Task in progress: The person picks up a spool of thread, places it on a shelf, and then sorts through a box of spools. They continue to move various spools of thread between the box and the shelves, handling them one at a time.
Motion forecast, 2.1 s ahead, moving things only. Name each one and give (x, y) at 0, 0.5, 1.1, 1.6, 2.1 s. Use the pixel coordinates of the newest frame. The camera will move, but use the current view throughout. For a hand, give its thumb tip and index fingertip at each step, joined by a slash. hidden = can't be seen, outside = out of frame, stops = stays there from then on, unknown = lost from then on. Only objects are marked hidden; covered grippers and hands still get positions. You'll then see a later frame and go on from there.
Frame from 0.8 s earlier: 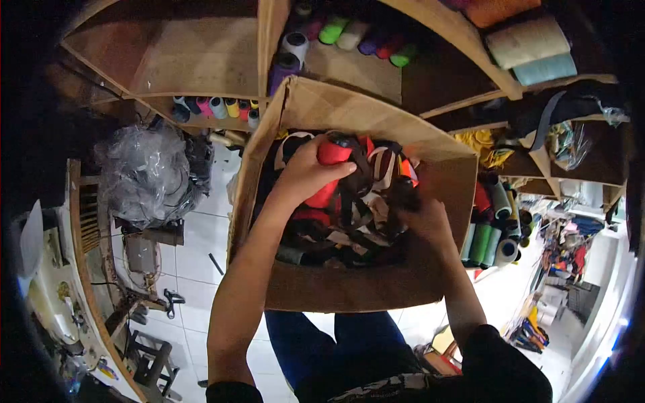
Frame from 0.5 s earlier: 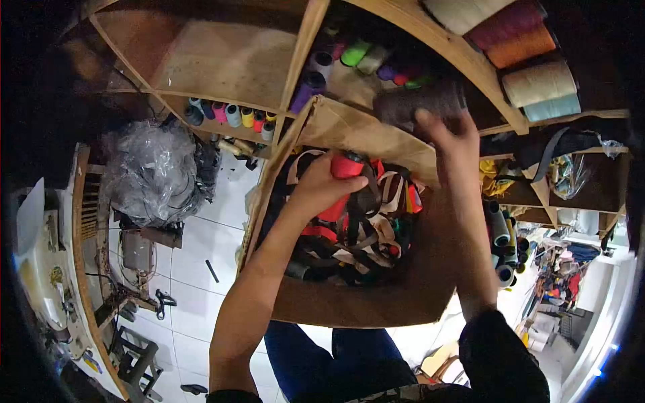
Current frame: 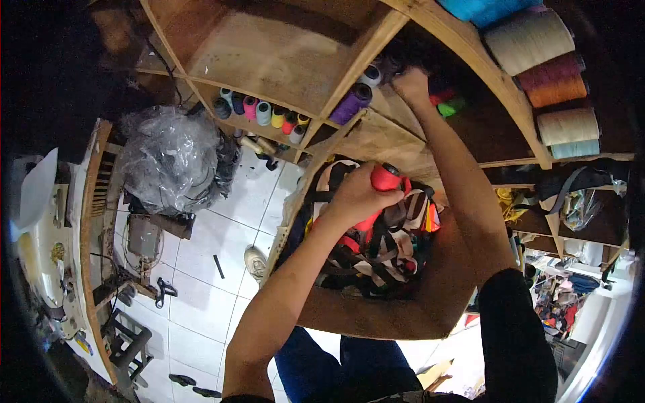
red thread spool: (378, 193) (376, 190) (421, 135) (381, 84) (385, 86)
left hand: (402, 199)/(391, 170) (403, 193)/(389, 170) (416, 205)/(377, 133) (382, 219)/(381, 184) (382, 217)/(381, 184)
right hand: (386, 75)/(400, 76) (394, 89)/(400, 84) (439, 125)/(438, 120) (379, 80)/(391, 74) (389, 97)/(397, 86)

